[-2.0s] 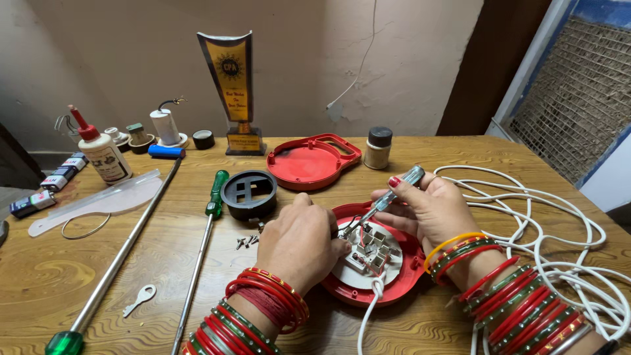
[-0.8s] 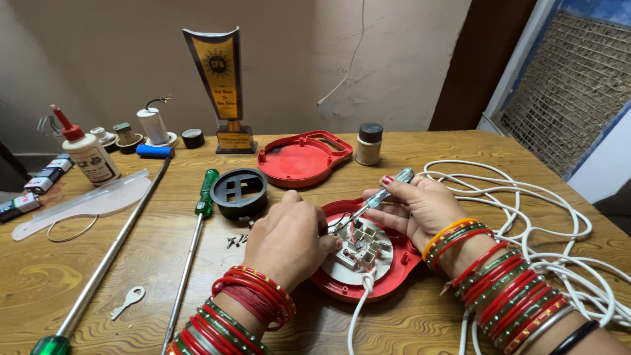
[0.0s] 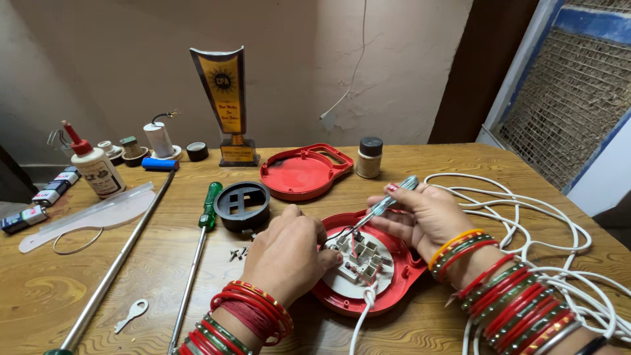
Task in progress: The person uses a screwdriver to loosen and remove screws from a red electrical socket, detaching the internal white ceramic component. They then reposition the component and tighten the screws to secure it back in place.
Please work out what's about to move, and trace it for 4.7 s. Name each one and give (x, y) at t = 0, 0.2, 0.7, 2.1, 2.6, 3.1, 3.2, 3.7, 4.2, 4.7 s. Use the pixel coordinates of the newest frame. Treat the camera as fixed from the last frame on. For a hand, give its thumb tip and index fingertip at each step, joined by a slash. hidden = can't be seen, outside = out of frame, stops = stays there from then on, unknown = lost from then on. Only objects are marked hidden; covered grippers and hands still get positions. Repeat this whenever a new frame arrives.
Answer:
clear blue tester screwdriver: (384, 205) (392, 195) hidden (300, 235) (296, 239) (292, 240) (292, 241) (293, 241) (290, 238) (288, 229)
left hand: (337, 261)/(320, 239) (328, 228)/(316, 227) (358, 167)/(346, 142) (294, 226)/(288, 220) (288, 228)/(285, 225) (287, 229)/(280, 228) (285, 231)/(282, 227) (287, 230)/(282, 228) (284, 225)/(281, 239) (279, 212)/(278, 226)
right hand: (394, 186)/(391, 191) (408, 170)/(403, 176) (346, 205)/(329, 157) (355, 245)/(354, 234) (353, 245)/(350, 237) (352, 246)/(350, 236) (352, 245)/(350, 235) (351, 245)/(350, 235) (353, 240)/(352, 232) (356, 225)/(352, 228)

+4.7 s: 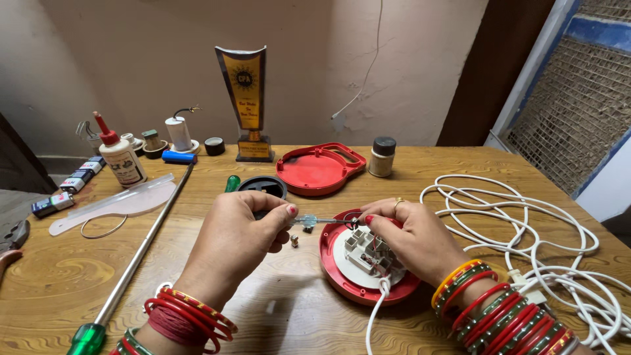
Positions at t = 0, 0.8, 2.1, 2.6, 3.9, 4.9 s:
clear blue tester screwdriver: (305, 220) (288, 206) (274, 199) (311, 204) (304, 193) (305, 194)
left hand: (297, 204)/(295, 217) (283, 199)/(276, 196) (268, 188)/(261, 186) (302, 199)/(298, 188) (297, 187)/(291, 185) (295, 187)/(289, 184)
right hand: (369, 219)/(365, 222) (358, 244)/(346, 228) (370, 226)/(359, 225) (387, 218)/(389, 206) (359, 256)/(349, 248) (384, 230)/(365, 230)

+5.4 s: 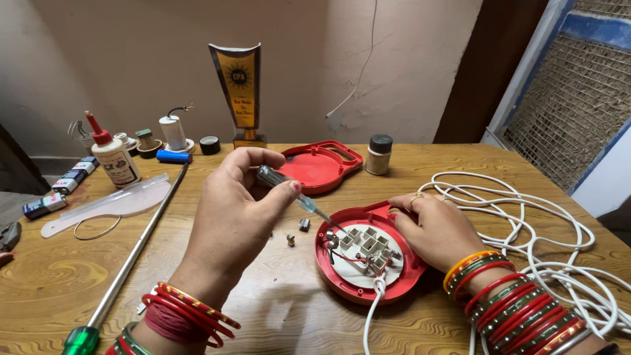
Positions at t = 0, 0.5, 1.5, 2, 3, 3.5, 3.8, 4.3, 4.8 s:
clear blue tester screwdriver: (303, 201) (308, 202) (294, 285) (298, 253) stops
left hand: (296, 184)/(283, 165) (303, 183)/(294, 163) (297, 255)/(276, 238) (335, 228)/(320, 231) (354, 295)/(361, 275) (321, 277)/(336, 256) (310, 258)/(321, 240) (375, 239)/(363, 237) (366, 255)/(356, 258)
right hand: (396, 214)/(394, 200) (400, 218)/(400, 205) (388, 222)/(390, 211) (380, 242)/(389, 232) (380, 248)/(396, 246) (380, 249)/(396, 244) (381, 237)/(394, 235) (388, 245)/(391, 240) (395, 251)/(393, 250)

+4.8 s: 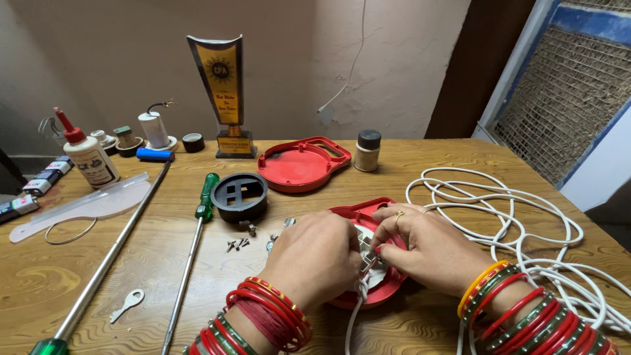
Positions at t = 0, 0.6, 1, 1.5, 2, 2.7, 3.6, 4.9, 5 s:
clear blue tester screwdriver: (271, 248) (271, 248) (271, 248) (271, 248) (271, 248) (271, 248) (292, 199) (340, 234) (340, 234)
white round socket plate with wires: (365, 256) (366, 256) (364, 255) (364, 255) (369, 256) (348, 255) (345, 257) (354, 257) (354, 258)
left hand: (351, 256)/(341, 259) (352, 260)/(344, 261) (350, 253)/(350, 256) (353, 253)/(353, 254) (360, 251)/(354, 245) (310, 222)/(306, 216) (298, 200)/(286, 161) (356, 242)/(339, 217) (353, 240)/(339, 217)
right hand: (382, 251)/(380, 250) (380, 254)/(376, 246) (378, 252)/(374, 245) (372, 254)/(372, 242) (378, 252)/(371, 243) (375, 253)/(371, 253) (373, 254)/(369, 254) (369, 249)/(365, 250) (369, 249)/(366, 250)

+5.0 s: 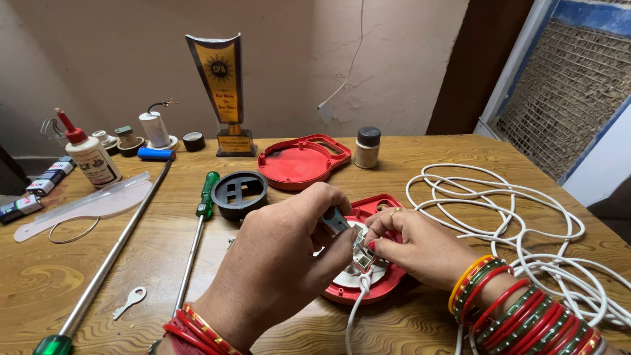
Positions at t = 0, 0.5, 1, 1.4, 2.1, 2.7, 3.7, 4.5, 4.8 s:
clear blue tester screwdriver: (342, 229) (340, 229) (339, 229) (332, 225) (312, 208) (329, 228) (326, 223) (320, 216) (312, 210)
left hand: (356, 236)/(341, 213) (351, 232)/(337, 209) (340, 225)/(327, 208) (331, 215)/(318, 203) (310, 201)/(298, 198) (323, 226)/(314, 206) (320, 211)/(308, 198) (313, 205)/(300, 190) (305, 194)/(291, 187)
right hand: (372, 245)/(369, 246) (373, 246)/(370, 247) (376, 248)/(375, 252) (372, 246)/(374, 249) (372, 250)/(370, 252) (372, 253)/(369, 254) (370, 250)/(369, 250) (370, 249)/(367, 253) (376, 233)/(369, 238)

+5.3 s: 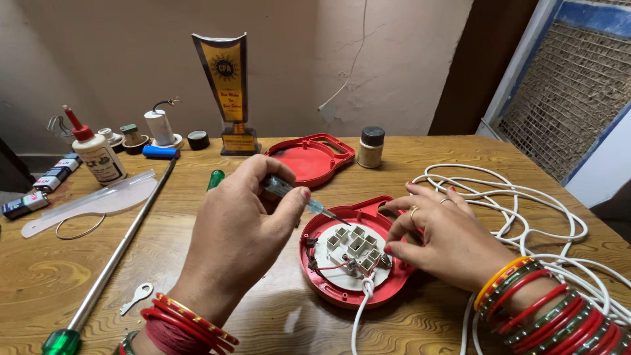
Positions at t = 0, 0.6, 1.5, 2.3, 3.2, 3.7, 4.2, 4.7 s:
clear blue tester screwdriver: (311, 203) (319, 210) (275, 205) (262, 282) (253, 245) (253, 245) (253, 245) hidden
white round socket plate with wires: (352, 255) (352, 255) (353, 256) (355, 256) (358, 257) (359, 254) (352, 222) (350, 195)
left hand: (304, 190)/(292, 182) (314, 199)/(300, 186) (268, 184)/(257, 180) (258, 253)/(239, 234) (335, 249)/(320, 240) (342, 242)/(321, 239) (333, 209)/(312, 216) (331, 191)/(309, 192)
right hand: (388, 249)/(391, 248) (391, 272)/(388, 261) (385, 252)/(388, 243) (387, 250)/(388, 239) (395, 240)/(393, 215) (395, 239)/(391, 213) (400, 211)/(393, 198) (381, 183)/(358, 185)

